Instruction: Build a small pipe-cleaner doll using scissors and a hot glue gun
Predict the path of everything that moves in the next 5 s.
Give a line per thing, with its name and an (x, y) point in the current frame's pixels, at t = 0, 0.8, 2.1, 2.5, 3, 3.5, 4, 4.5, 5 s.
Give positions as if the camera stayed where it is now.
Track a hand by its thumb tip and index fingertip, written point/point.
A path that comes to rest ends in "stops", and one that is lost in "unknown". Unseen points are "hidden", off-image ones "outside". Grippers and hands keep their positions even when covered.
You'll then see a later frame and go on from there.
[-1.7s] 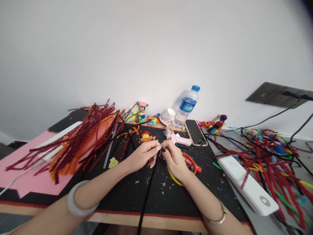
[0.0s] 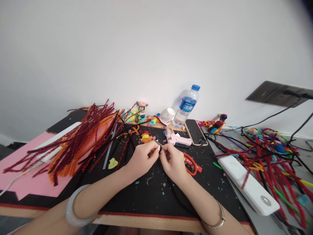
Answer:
long black pipe cleaner: (173, 187) (172, 186) (152, 192) (122, 186) (128, 189) (129, 190) (125, 194) (127, 194) (137, 195)
left hand: (158, 149)/(156, 156) (157, 146)/(155, 154) (162, 149)/(159, 156) (163, 150)/(158, 159) (163, 150)/(156, 160) (163, 152)/(157, 157) stops

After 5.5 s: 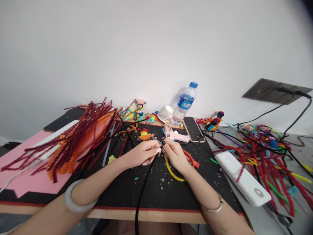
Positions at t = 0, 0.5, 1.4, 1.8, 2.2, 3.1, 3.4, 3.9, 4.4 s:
long black pipe cleaner: (142, 188) (158, 187) (160, 186) (158, 186) (136, 180) (149, 174) (155, 174) (153, 176) (139, 179)
slim red lighter: (196, 164) (196, 164) (196, 164) (196, 164) (196, 164) (196, 164) (194, 165) (184, 134) (174, 141)
left hand: (162, 150)/(156, 154) (164, 150)/(159, 156) (164, 151)/(159, 156) (162, 149)/(158, 156) (155, 140)/(152, 148) (154, 136)/(155, 136) (156, 139)/(157, 136) (159, 141)/(155, 141) (166, 154)/(162, 156)
right hand: (163, 143)/(166, 151) (163, 143)/(167, 151) (164, 142)/(168, 152) (167, 141)/(168, 151) (178, 135)/(176, 141) (194, 156)/(190, 155) (193, 162)/(191, 157) (188, 139)/(187, 136) (167, 139)/(171, 145)

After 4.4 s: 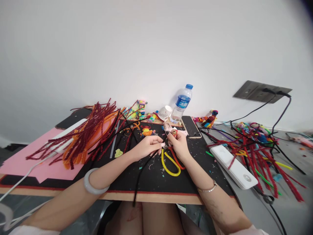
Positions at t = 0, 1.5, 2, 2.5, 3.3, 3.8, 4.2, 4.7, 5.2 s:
long black pipe cleaner: (143, 167) (142, 164) (142, 164) (142, 164) (141, 165) (142, 160) stops
right hand: (167, 133)/(171, 139) (174, 134)/(172, 142) (172, 134)/(172, 143) (173, 134)/(172, 142) (175, 129)/(174, 141) (176, 129)/(175, 140) (175, 132)/(174, 142) (174, 134)/(175, 141) (173, 134)/(173, 143)

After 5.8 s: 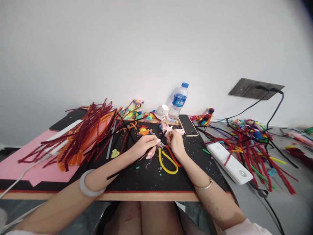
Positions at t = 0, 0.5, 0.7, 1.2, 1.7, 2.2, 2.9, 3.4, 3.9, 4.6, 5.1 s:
long black pipe cleaner: (138, 160) (138, 160) (138, 160) (138, 160) (138, 160) (138, 161) (137, 161) (150, 163) stops

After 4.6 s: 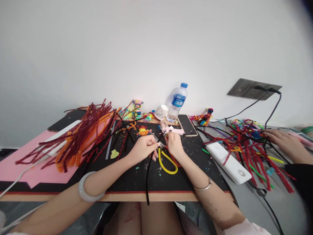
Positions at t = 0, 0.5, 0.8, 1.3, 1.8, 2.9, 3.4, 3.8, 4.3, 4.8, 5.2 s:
long black pipe cleaner: (149, 165) (149, 165) (148, 166) (149, 166) (148, 166) (145, 166) (146, 162) (145, 158) (145, 158) (149, 158) (151, 158)
scissors with red and yellow handles: (165, 153) (165, 153) (165, 153) (165, 153) (165, 153) (165, 153) (165, 153) (164, 153) (183, 147) (169, 136) (166, 144)
slim red lighter: hidden (170, 135) (170, 135) hidden hidden (170, 128) (158, 138) stops
left hand: (162, 144)/(155, 147) (162, 141)/(155, 146) (160, 140)/(154, 145) (161, 142)/(156, 146) (161, 142)/(156, 147) (157, 136)/(155, 142) (153, 131)/(151, 137) (151, 130)/(150, 136) (149, 128)/(147, 135) (151, 129)/(148, 136) (151, 129)/(149, 136)
right hand: (169, 133)/(169, 141) (174, 128)/(172, 139) (174, 128)/(172, 140) (170, 132)/(170, 141) (169, 133)/(169, 141) (170, 131)/(170, 129) (162, 135)/(164, 130) (172, 160)/(171, 154) (185, 156)/(186, 155) (164, 142)/(169, 142) (165, 148)/(171, 147)

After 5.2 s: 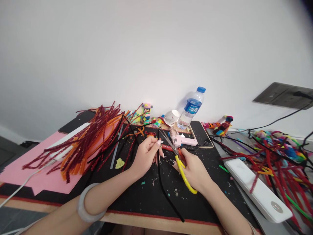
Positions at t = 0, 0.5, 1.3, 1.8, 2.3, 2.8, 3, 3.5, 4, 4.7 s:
long black pipe cleaner: (160, 178) (163, 186) (165, 186) (166, 186) (162, 187) (155, 183) (140, 176) (125, 170) (122, 173) (122, 173)
scissors with red and yellow handles: (178, 160) (178, 162) (179, 162) (178, 162) (177, 163) (184, 159) (194, 160) (190, 171) stops
left hand: (162, 141)/(159, 148) (169, 149)/(165, 154) (170, 150)/(166, 156) (171, 151)/(166, 157) (171, 151)/(167, 158) (166, 146)/(161, 154) (154, 135)/(149, 143) (138, 140)/(131, 146) (140, 135)/(134, 136) (156, 139)/(148, 129)
right hand: (176, 163)/(183, 163) (174, 163)/(184, 165) (173, 163)/(184, 165) (173, 164)/(183, 167) (174, 163)/(182, 170) (179, 160)/(187, 169) (191, 162)/(198, 166) (199, 167)/(193, 163) (177, 142)/(173, 144) (188, 145)/(181, 134)

